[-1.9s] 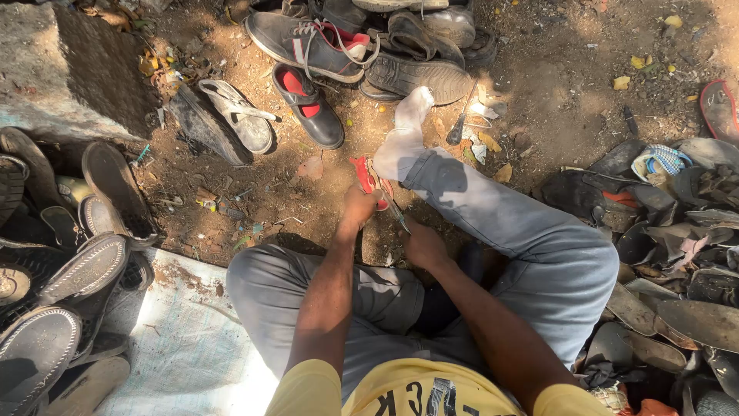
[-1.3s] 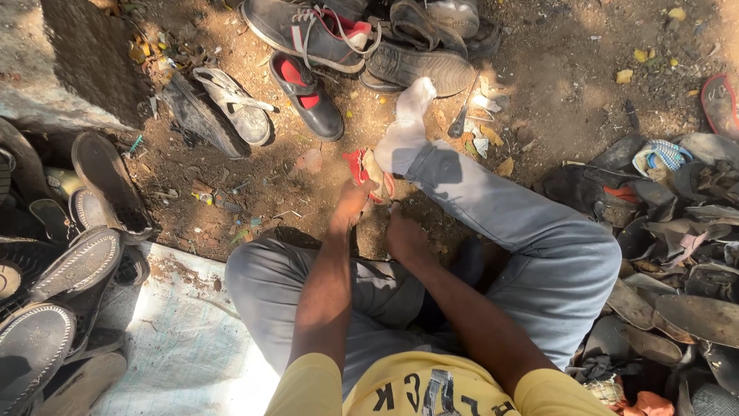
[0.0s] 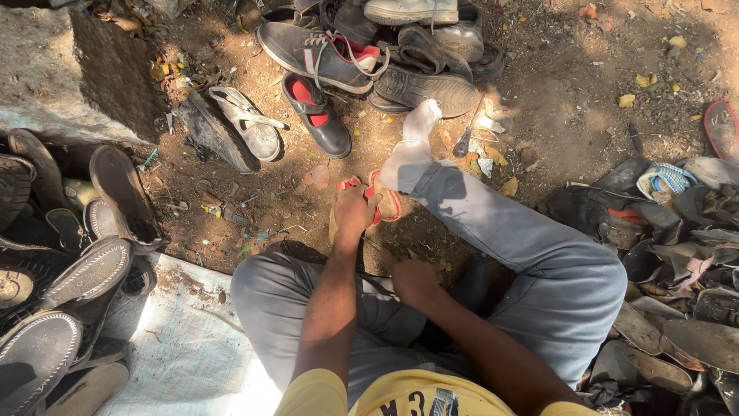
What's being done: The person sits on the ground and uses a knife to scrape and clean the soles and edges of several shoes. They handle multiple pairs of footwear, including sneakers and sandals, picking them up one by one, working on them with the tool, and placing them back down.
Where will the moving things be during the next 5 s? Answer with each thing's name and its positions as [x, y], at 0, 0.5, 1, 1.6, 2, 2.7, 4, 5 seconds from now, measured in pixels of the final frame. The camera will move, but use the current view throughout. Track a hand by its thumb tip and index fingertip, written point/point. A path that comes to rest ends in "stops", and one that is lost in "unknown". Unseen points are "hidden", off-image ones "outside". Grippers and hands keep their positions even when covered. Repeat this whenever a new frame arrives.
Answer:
knife with blue handle: [379, 281] [371, 189] [372, 198] [379, 216] [404, 242] [405, 238] [400, 251] [407, 215]
small red shoe upper: [352, 188] [353, 194] [353, 198] [363, 213] [367, 226] [332, 213] hidden [702, 294]
small red-edged sole: [386, 196] [386, 196] [386, 196] [386, 196] [386, 196] [386, 196] [148, 178] hidden
white sandal (sole): [247, 124] [247, 124] [247, 124] [247, 124] [247, 124] [247, 124] [247, 124] [335, 196]
white strapped sandal upper: [249, 119] [249, 119] [249, 119] [249, 119] [249, 119] [249, 119] [249, 119] [350, 197]
left hand: [379, 197]/[365, 187] [363, 203]/[362, 190] [366, 205]/[359, 192] [363, 219]/[353, 207] [367, 223]/[354, 220] [325, 210]/[322, 215] [171, 206]/[173, 192] [368, 194]/[344, 188]
right hand: [400, 279]/[386, 250] [382, 206]/[378, 193] [385, 217]/[383, 199] [386, 241]/[385, 211] [423, 260]/[413, 239] [423, 265]/[415, 243] [410, 266]/[407, 247] [411, 238]/[413, 220]

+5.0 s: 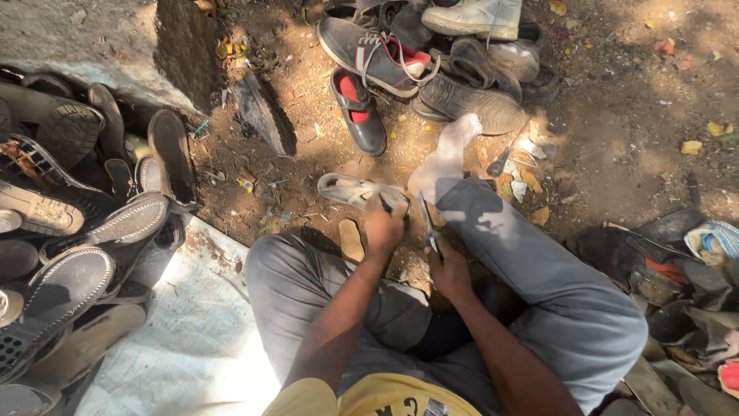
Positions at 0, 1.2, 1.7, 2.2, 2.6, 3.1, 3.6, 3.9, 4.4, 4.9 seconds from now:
knife with blue handle: [428, 225] [405, 219] [401, 233] [400, 228] [404, 223] [396, 230] [383, 222] [377, 232] [350, 263] [413, 240]
white sandal (sole): [360, 194] [375, 195] [373, 200] [374, 195] [381, 202] [383, 200] [386, 199] [380, 195] [384, 201] [392, 204]
white strapped sandal upper: [375, 198] [385, 191] [384, 197] [383, 188] [392, 197] [385, 192] [381, 190] [374, 186] [375, 199] [393, 203]
left hand: [394, 198]/[371, 188] [380, 208]/[381, 207] [382, 217]/[384, 211] [379, 205]/[382, 196] [384, 216]/[389, 208] [387, 207]/[384, 205] [383, 200]/[380, 197] [378, 198]/[374, 195] [372, 189]/[366, 173] [377, 226]/[377, 225]
right hand: [428, 249]/[434, 232] [409, 242]/[414, 223] [405, 257]/[413, 240] [405, 265]/[414, 235] [406, 238]/[411, 225] [397, 247]/[394, 246] [380, 237]/[380, 233] [375, 251]/[377, 245] [357, 280]/[362, 266] [412, 262]/[415, 247]

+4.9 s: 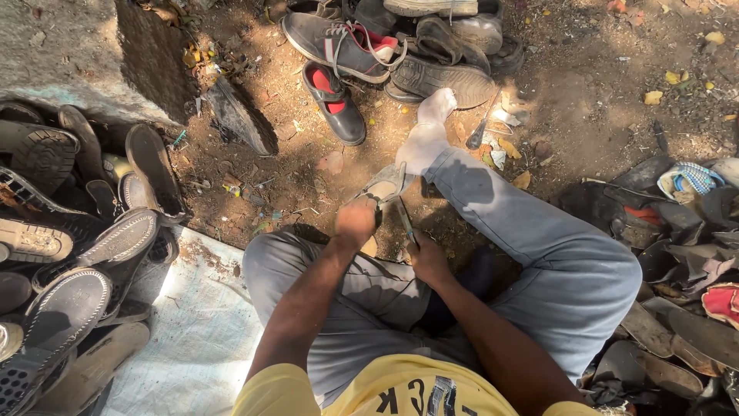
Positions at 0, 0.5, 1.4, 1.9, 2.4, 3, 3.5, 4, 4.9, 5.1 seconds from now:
knife with blue handle: [406, 222] [406, 217] [406, 228] [409, 243] [412, 247] [410, 233] [404, 247] [404, 199] [385, 216] [384, 205]
white sandal (sole): [382, 190] [386, 186] [405, 191] [414, 201] [414, 200] [415, 192] [389, 196] [354, 189] stops
white strapped sandal upper: [383, 188] [384, 186] [396, 172] [398, 182] [405, 184] [436, 191] [432, 214] [385, 166] [372, 167] [371, 168]
left hand: [370, 213]/[370, 212] [369, 199]/[367, 197] [400, 189]/[398, 193] [397, 187]/[398, 196] [407, 183]/[412, 186] [431, 199]/[436, 191] [393, 225]/[399, 224] [392, 184]/[388, 176] [374, 173]/[375, 170] [372, 172]/[372, 169]
right hand: [408, 243]/[409, 229] [405, 237]/[408, 229] [404, 243]/[412, 228] [403, 262]/[414, 245] [409, 250]/[410, 246] [402, 231]/[397, 233] [401, 250]/[403, 248] [407, 213]/[407, 210] [387, 236]/[394, 222] [386, 226]/[393, 206]

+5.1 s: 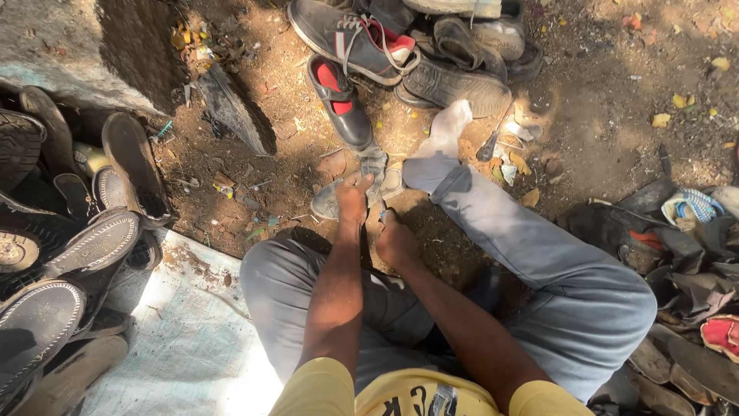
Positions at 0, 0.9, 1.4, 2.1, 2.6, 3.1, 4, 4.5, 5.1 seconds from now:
knife with blue handle: [383, 213] [400, 228] [402, 217] [392, 220] [390, 233] [400, 230] [392, 235] [369, 278] [387, 237]
white sandal (sole): [357, 193] [366, 194] [376, 184] [380, 188] [377, 189] [382, 180] [382, 177] [379, 180] [385, 185]
white strapped sandal upper: [371, 172] [378, 166] [379, 167] [379, 170] [378, 169] [384, 162] [385, 160] [363, 157] [369, 165]
left hand: [372, 177]/[372, 173] [377, 168]/[379, 175] [382, 192]/[378, 187] [375, 186]/[375, 190] [375, 187]/[375, 191] [387, 195]/[383, 188] [386, 192]/[385, 191] [374, 186]/[372, 184] [371, 186]/[369, 178]
right hand: [385, 234]/[392, 213] [402, 248]/[410, 235] [408, 238]/[413, 224] [392, 233]/[395, 222] [390, 251]/[391, 256] [404, 243]/[404, 231] [392, 247]/[396, 234] [375, 287]/[377, 276] [383, 241]/[385, 243]

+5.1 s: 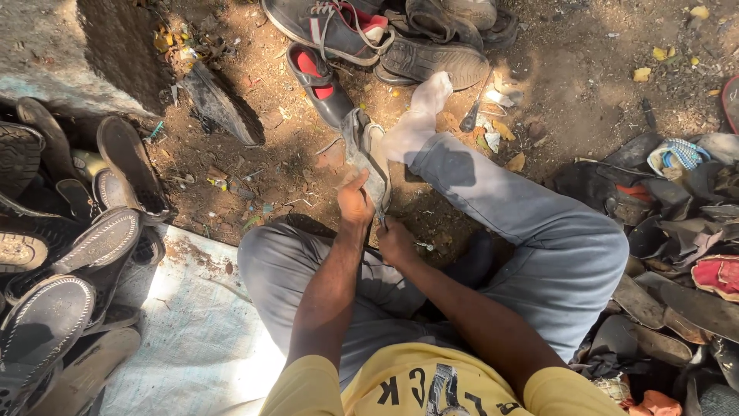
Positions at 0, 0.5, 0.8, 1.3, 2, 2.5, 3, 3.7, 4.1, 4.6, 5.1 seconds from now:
knife with blue handle: [382, 221] [367, 238] [399, 216] [391, 183] [385, 200] [386, 205] [423, 210] [403, 204] [401, 205] [400, 207] [413, 184]
white sandal (sole): [374, 168] [379, 163] [379, 163] [379, 163] [379, 163] [379, 163] [379, 163] [379, 163] [379, 163] [371, 164] [145, 165]
white strapped sandal upper: [359, 150] [343, 155] [350, 157] [352, 157] [347, 179] [361, 195] [335, 192] [310, 162] outside hidden hidden
left hand: [363, 171]/[360, 164] [333, 165]/[342, 157] [355, 189]/[341, 183] [368, 178]/[359, 188] [364, 195]/[356, 194] [375, 215]/[368, 218] [357, 199]/[332, 189] [309, 177]/[303, 182] [732, 303]/outside [368, 188]/[357, 190] [155, 197]/[181, 200]
right hand: [378, 225]/[380, 227] [364, 254]/[360, 248] [394, 236]/[394, 230] [399, 204]/[400, 189] [398, 211]/[391, 200] [407, 218]/[390, 200] [436, 226]/[431, 206] [415, 229]/[414, 208] [413, 226]/[411, 210] [411, 224]/[409, 212] [426, 212]/[427, 192]

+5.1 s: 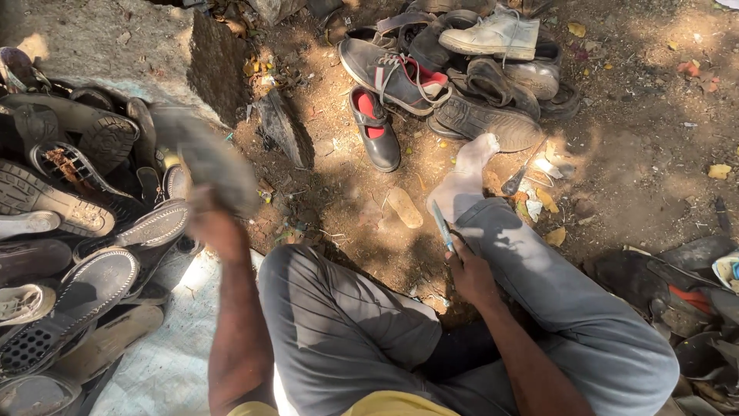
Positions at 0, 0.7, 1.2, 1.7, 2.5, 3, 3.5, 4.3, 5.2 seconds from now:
knife with blue handle: [442, 226] [432, 227] [420, 227] [399, 217] [405, 227] [394, 231] [384, 232] [395, 257] [420, 246]
black strap shoe with red insole: [374, 128] [381, 144] [388, 213] [385, 211] [391, 208] [391, 210] [391, 209] [399, 212] [410, 193]
left hand: [211, 196]/[231, 202] [367, 150]/[360, 130] [387, 229]/[382, 217] [392, 225]/[383, 219] [390, 222]/[380, 217] [390, 220]/[385, 211] [386, 217]/[381, 211] [401, 233]/[395, 228] [426, 219]/[419, 217]
right hand: [449, 256]/[455, 237] [439, 252]/[443, 234] [423, 252]/[429, 237] [409, 237]/[410, 224] [413, 262]/[419, 239] [398, 250]/[399, 241] [380, 242]/[384, 238] [398, 269]/[401, 258] [419, 254]/[424, 240]

